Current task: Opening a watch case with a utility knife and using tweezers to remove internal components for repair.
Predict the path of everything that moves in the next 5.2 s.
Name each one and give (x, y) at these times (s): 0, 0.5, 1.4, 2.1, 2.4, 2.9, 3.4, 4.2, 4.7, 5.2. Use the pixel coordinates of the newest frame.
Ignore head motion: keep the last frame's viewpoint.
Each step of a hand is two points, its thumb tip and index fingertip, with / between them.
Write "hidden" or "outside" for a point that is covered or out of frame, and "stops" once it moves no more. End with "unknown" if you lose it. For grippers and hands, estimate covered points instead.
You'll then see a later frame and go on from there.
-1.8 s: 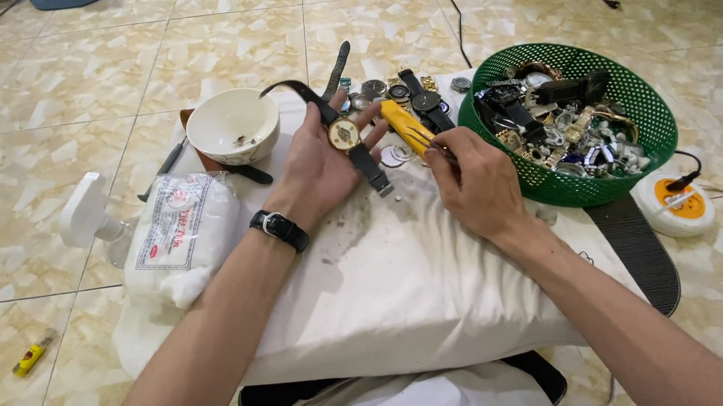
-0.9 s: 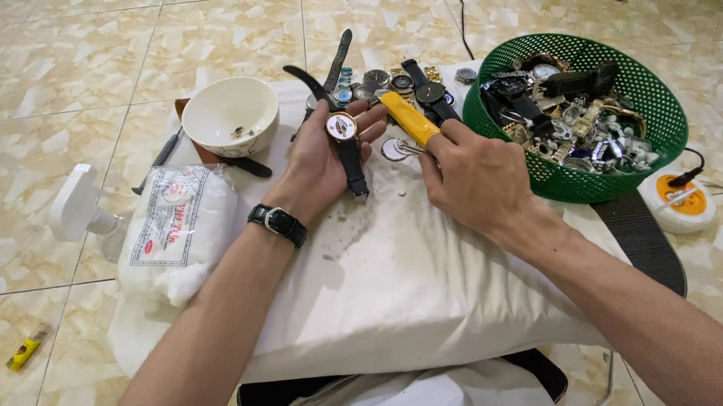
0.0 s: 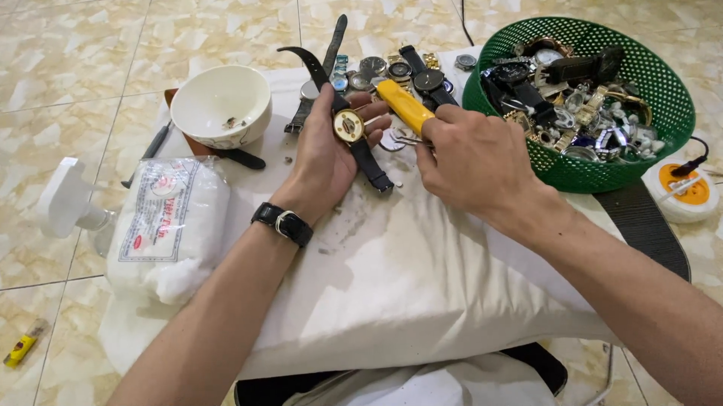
gold watch with black strap: (348, 125) (348, 128) (346, 128) (343, 128) (359, 131) (362, 128) (324, 115) (323, 129) (324, 127) (337, 125)
metal tweezers: (411, 141) (408, 140) (405, 130) (416, 121) (403, 117) (410, 111) (419, 165) (369, 167) (380, 148) (383, 123)
white plastic spacer ring: (391, 141) (391, 141) (393, 127) (393, 109) (377, 110) (383, 101) (404, 158) hidden hidden hidden
left hand: (325, 85)/(368, 95) (326, 88)/(367, 101) (318, 88)/(364, 99) (314, 88)/(360, 100) (333, 85)/(391, 106) (334, 82)/(399, 96) (301, 64)/(344, 84) (306, 78)/(340, 99) (311, 84)/(342, 96) (329, 81)/(345, 95)
right hand: (426, 141)/(432, 148) (420, 138)/(428, 144) (416, 125)/(428, 134) (429, 124)/(424, 125) (412, 117)/(414, 114) (418, 110)/(421, 113) (423, 168)/(436, 171) (369, 170)/(386, 170) (385, 154)/(382, 152) (380, 127)/(377, 129)

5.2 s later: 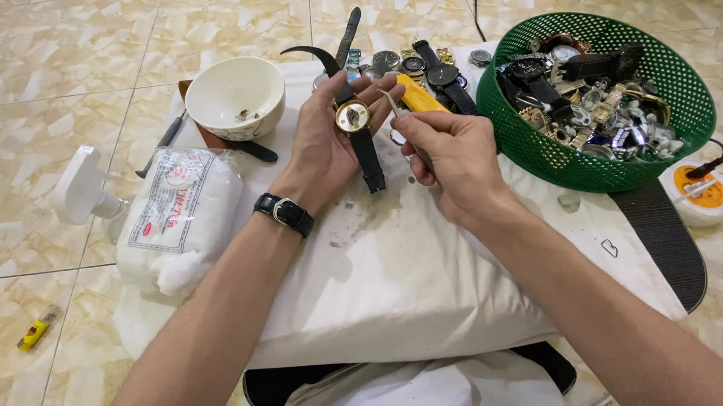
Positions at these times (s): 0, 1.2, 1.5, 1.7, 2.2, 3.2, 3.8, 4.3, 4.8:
metal tweezers: (400, 115) (395, 113) (389, 112) (388, 112) (389, 113) (389, 124) (421, 102) (416, 77) (408, 96)
left hand: (346, 72)/(362, 86) (345, 70)/(366, 92) (336, 67)/(355, 92) (328, 66)/(392, 79) (323, 65)/(392, 78) (334, 63)/(391, 90) (337, 66)/(382, 87) (341, 73)/(363, 103) (338, 72)/(367, 104)
right hand: (396, 120)/(393, 121) (395, 125)/(391, 120) (388, 121)/(383, 124) (388, 122)/(381, 125) (388, 123)/(382, 123) (391, 133)/(384, 134) (418, 115)/(429, 126) (400, 82)/(394, 112) (387, 106)/(381, 112)

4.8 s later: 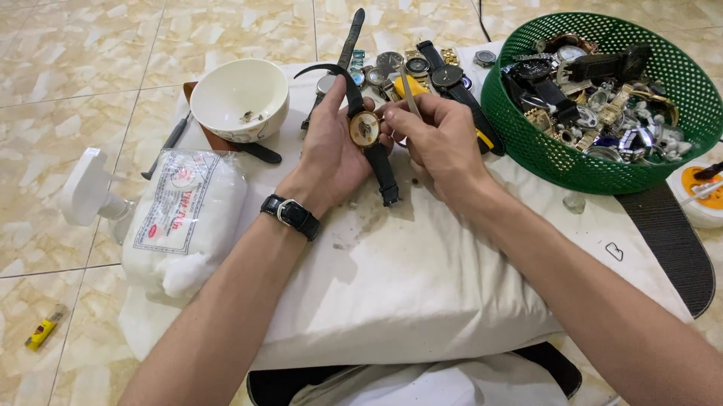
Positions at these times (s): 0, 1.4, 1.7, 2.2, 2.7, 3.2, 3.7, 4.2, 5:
right hand: (389, 109)/(383, 115) (381, 123)/(383, 120) (384, 119)/(386, 117) stops

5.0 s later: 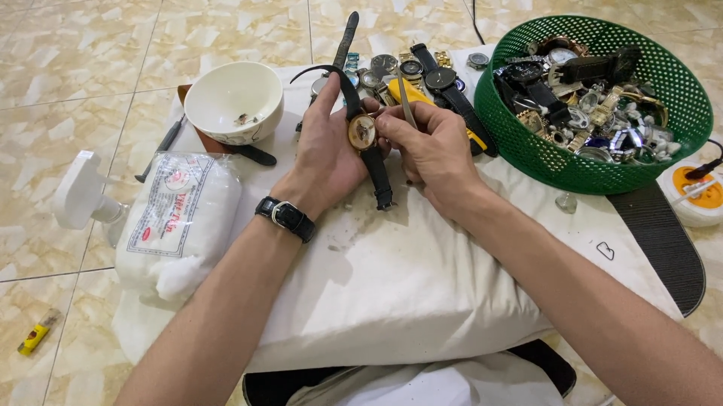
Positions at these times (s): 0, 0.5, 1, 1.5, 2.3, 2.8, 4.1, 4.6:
gold watch with black strap: (361, 132) (367, 129) (375, 126) (366, 127) (362, 127) (364, 128) stops
metal tweezers: (404, 104) (409, 102) (418, 94) (416, 96) (409, 101) stops
left hand: (333, 73)/(370, 107) (342, 71)/(376, 100) (371, 97)/(399, 81) (354, 78)/(394, 82) (342, 87)/(379, 87) (349, 90)/(383, 88) (363, 132)/(385, 86) (364, 135)/(386, 90)
right hand: (380, 117)/(384, 121) (384, 119)/(392, 124) (395, 114)/(393, 111) (392, 122)/(394, 114) (388, 122)/(388, 119) (384, 119)/(386, 117) stops

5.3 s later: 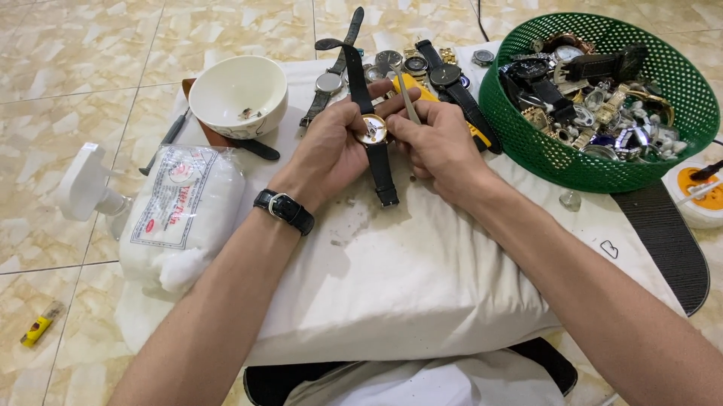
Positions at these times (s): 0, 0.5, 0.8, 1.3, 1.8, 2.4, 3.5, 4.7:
metal tweezers: (408, 101) (409, 98) (407, 102) (417, 118) (452, 170) (441, 181) (450, 177) (412, 139)
small button battery: hidden hidden hidden (413, 180) (413, 180) (413, 180) (414, 177) (387, 133)
left hand: (370, 129)/(392, 88) (368, 130)/(392, 86) (366, 132)/(392, 87) (350, 80)/(374, 85) (345, 75)/(374, 87) (348, 77)/(371, 90) (354, 79)/(371, 91) (370, 117)/(387, 97)
right hand: (388, 115)/(398, 128) (390, 114)/(406, 127) (389, 115)/(394, 125) (412, 134)/(416, 142) (442, 176)/(451, 172) (443, 183)/(453, 181) (447, 180)/(449, 180) (415, 141)/(419, 140)

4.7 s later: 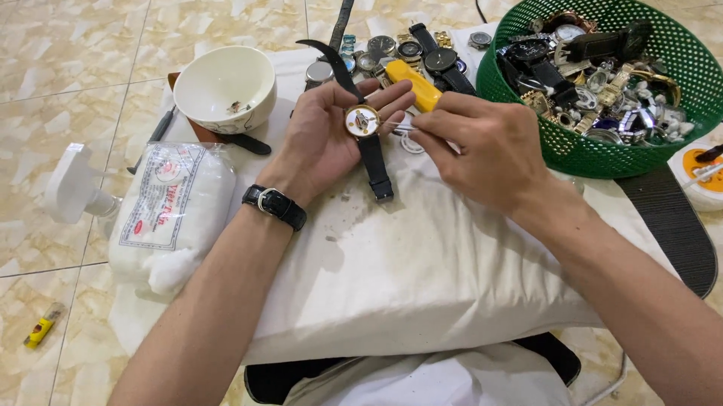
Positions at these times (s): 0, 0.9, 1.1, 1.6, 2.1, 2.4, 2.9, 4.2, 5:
metal tweezers: (404, 127) (391, 127) (390, 128) (389, 130) (389, 130) (389, 131) (398, 127) (393, 129) (391, 130)
left hand: (360, 106)/(378, 84) (357, 115)/(386, 81) (359, 117)/(386, 82) (359, 119)/(386, 84) (362, 126)/(385, 86) (367, 135)/(389, 84) (367, 130)/(388, 80) (367, 127)/(387, 77) (355, 98)/(379, 76)
right hand: (408, 130)/(412, 129) (401, 115)/(406, 130) (407, 116)/(399, 126) (402, 118)/(397, 125) (401, 119)/(398, 124) (403, 120)/(396, 124) (401, 127)/(400, 121) (402, 136)/(402, 136) (397, 136)/(396, 147)

